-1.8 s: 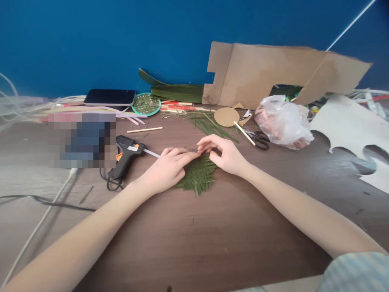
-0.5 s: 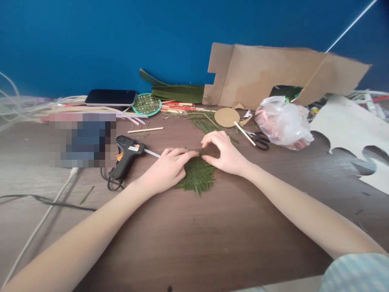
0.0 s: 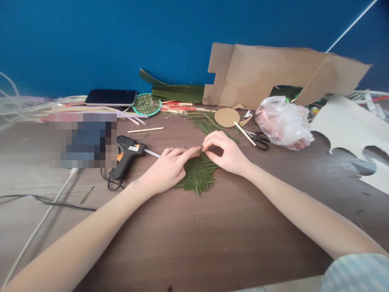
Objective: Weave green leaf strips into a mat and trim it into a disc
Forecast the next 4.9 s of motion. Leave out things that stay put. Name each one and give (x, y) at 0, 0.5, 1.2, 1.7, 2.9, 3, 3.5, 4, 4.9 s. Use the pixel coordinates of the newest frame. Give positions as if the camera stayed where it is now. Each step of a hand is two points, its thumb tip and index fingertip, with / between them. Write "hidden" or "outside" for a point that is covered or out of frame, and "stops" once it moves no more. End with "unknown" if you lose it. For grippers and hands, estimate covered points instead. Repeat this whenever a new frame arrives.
left hand: (179, 165)/(199, 150) (180, 166)/(198, 151) (180, 165)/(199, 152) (179, 165)/(198, 152) (185, 162)/(184, 155) (186, 164)/(184, 156) (186, 164)/(182, 156) (186, 164)/(181, 156) (186, 164)/(177, 154)
right hand: (209, 152)/(206, 154) (209, 152)/(207, 157) (208, 153)/(203, 153) (204, 153)/(206, 156) (202, 159)/(203, 155) stops

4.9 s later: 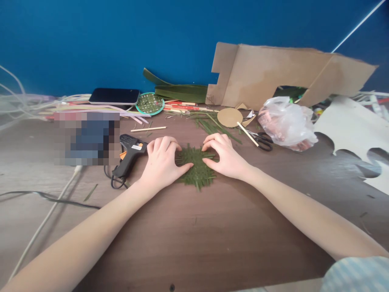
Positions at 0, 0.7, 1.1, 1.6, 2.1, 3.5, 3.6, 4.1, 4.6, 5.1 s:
left hand: (189, 163)/(180, 153) (189, 163)/(182, 151) (189, 163)/(183, 152) (189, 163)/(183, 153) (189, 163)/(188, 153) stops

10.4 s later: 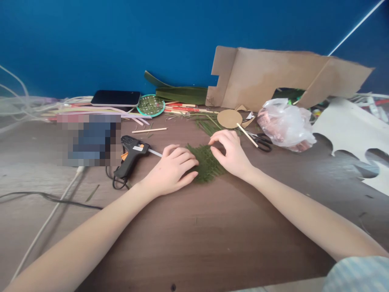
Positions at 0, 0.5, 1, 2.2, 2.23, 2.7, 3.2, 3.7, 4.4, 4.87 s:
left hand: (197, 172)/(198, 167) (186, 158)/(186, 152) (187, 161)/(187, 153) stops
right hand: (213, 147)/(211, 148) (204, 158)/(206, 155) (203, 157)/(204, 155) (201, 157)/(197, 151) (201, 157)/(197, 151) stops

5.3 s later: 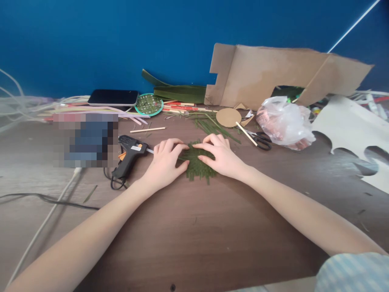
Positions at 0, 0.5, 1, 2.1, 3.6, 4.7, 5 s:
woven green leaf mat: (197, 161) (198, 161) (198, 161) (201, 162) (201, 168) stops
thin green leaf strip: hidden hidden hidden hidden (209, 137) (209, 138) (204, 149)
left hand: (185, 161)/(188, 151) (186, 160)/(188, 150) (189, 160)/(193, 149) (194, 171)/(198, 168) (187, 161)/(186, 152) (182, 159)/(195, 143) (183, 160)/(195, 142)
right hand: (199, 156)/(193, 147) (200, 156)/(193, 142) (206, 153)/(196, 144) (223, 135)/(218, 135) (215, 138)/(214, 142) (213, 138)/(208, 143) (205, 149)/(206, 153)

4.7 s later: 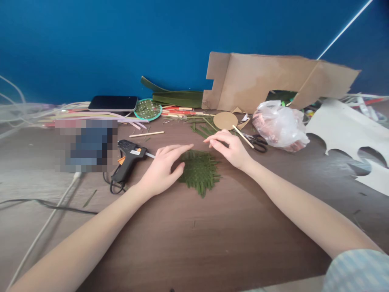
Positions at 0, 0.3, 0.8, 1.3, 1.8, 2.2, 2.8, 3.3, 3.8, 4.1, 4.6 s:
thin green leaf strip: (207, 142) (202, 152) (202, 146) (201, 147) (201, 146) (201, 148) (200, 150) (199, 153) (199, 155) stops
left hand: (181, 162)/(193, 147) (182, 164)/(193, 146) (185, 164)/(183, 153) (185, 164)/(183, 154) (185, 164)/(184, 153) (186, 164)/(187, 153) (185, 164)/(188, 155) (185, 164)/(188, 155) (186, 164)/(188, 153) (181, 163)/(189, 154) (181, 160)/(184, 157)
right hand: (211, 141)/(205, 146) (202, 153)/(204, 157) (205, 148)/(205, 151) (204, 149)/(204, 152) (204, 148)/(204, 151) (202, 149)/(205, 153) (202, 151)/(205, 153) (200, 154)/(203, 155) (198, 155)/(202, 156) (198, 158)/(202, 159) (199, 159)/(202, 159)

